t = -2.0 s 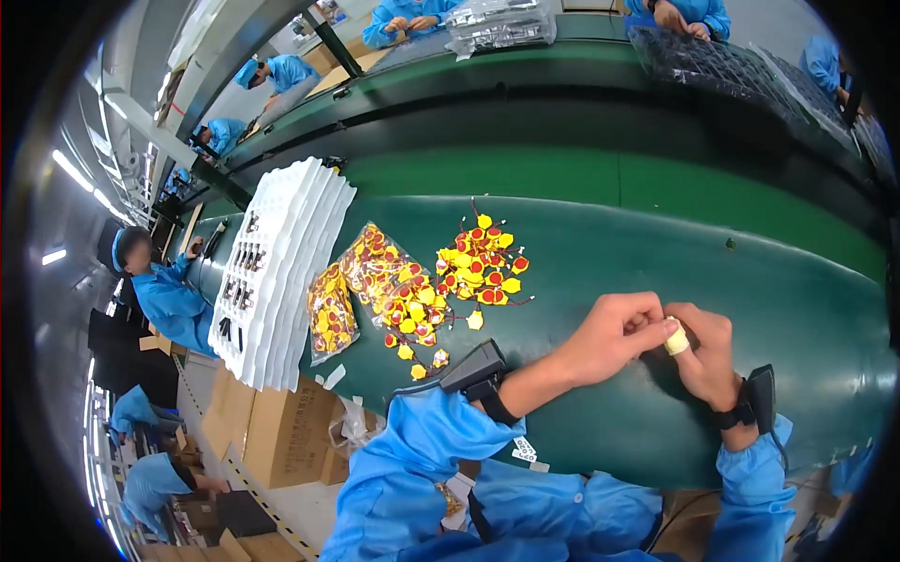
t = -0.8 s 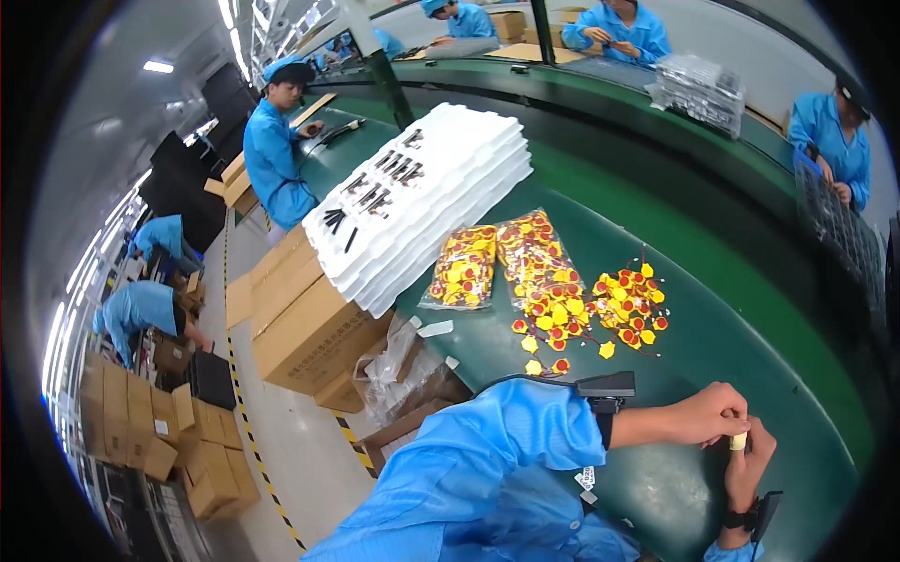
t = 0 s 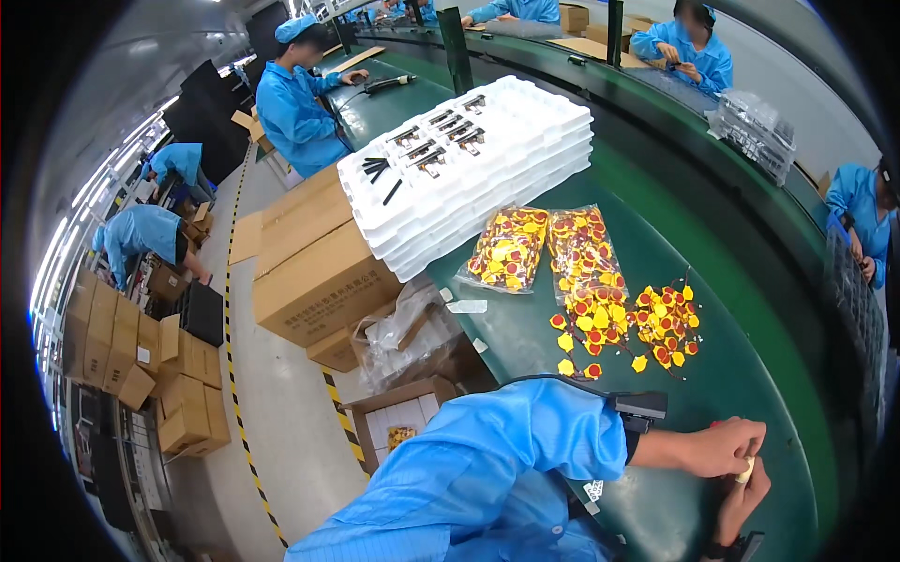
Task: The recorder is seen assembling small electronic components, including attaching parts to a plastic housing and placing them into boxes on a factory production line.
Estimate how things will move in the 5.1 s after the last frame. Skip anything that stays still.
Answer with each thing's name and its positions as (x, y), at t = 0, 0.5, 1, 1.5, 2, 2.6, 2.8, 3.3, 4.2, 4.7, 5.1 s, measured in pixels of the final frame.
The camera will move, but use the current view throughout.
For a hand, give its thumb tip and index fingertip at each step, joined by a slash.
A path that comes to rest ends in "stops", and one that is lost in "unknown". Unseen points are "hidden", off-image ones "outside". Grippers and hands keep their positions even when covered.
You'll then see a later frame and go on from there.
left hand: (742, 468)/(744, 454) (740, 468)/(737, 455) (747, 467)/(734, 460) (733, 464)/(728, 456) (734, 464)/(732, 458) (747, 466)/(724, 466) (749, 468)/(721, 469) (728, 499)/(724, 485) (724, 494)/(730, 474) (729, 483)/(733, 469) (742, 468)/(728, 463)
right hand: (746, 462)/(736, 475) (744, 462)/(734, 473) (744, 463)/(731, 476) (743, 466)/(747, 458) (745, 466)/(750, 456) (741, 466)/(735, 467) (742, 468)/(734, 469) (729, 474)/(732, 468) (728, 470)/(728, 466) stops

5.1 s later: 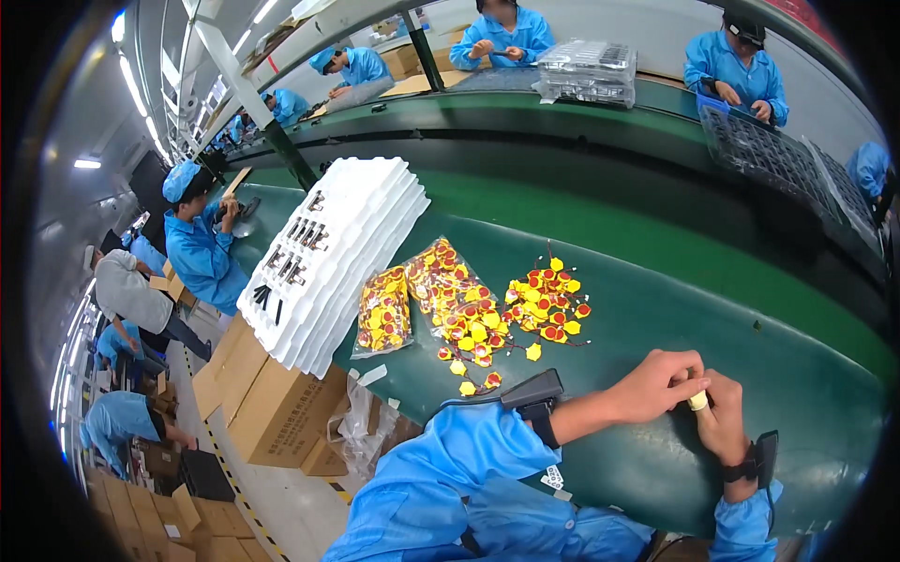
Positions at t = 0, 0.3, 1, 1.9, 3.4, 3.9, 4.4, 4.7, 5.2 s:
open clear bag of yellow and red components: (444, 281) (444, 281) (444, 281) (444, 281) hidden (453, 280) (463, 269) (457, 261) (461, 259)
left hand: (706, 383)/(691, 386) (704, 380)/(675, 403) (702, 371)/(681, 395) (709, 390)/(679, 407) (497, 263)/(476, 271) (450, 238)/(431, 237) (458, 214)/(443, 216) (448, 223)/(436, 225) (557, 228)/(560, 220)
right hand: (688, 390)/(691, 386) (689, 387)/(691, 372) (686, 391)/(695, 370) (687, 395)/(703, 377) (682, 366)/(687, 363) (680, 368)/(684, 364) stops

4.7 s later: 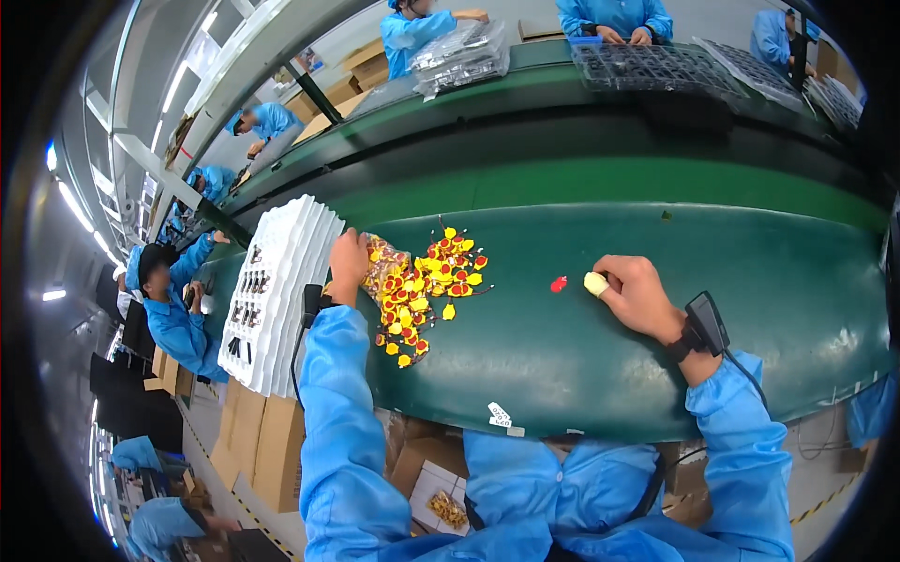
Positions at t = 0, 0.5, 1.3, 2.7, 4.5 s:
left hand: (366, 235)/(357, 241) (435, 203)/(435, 195) (555, 269)/(553, 272) (567, 282)/(569, 275) (702, 517)/(740, 471)
right hand: (596, 285)/(599, 281) (598, 288)/(600, 282) (598, 302)/(601, 291) (586, 312)/(583, 287) (614, 256)/(606, 272)

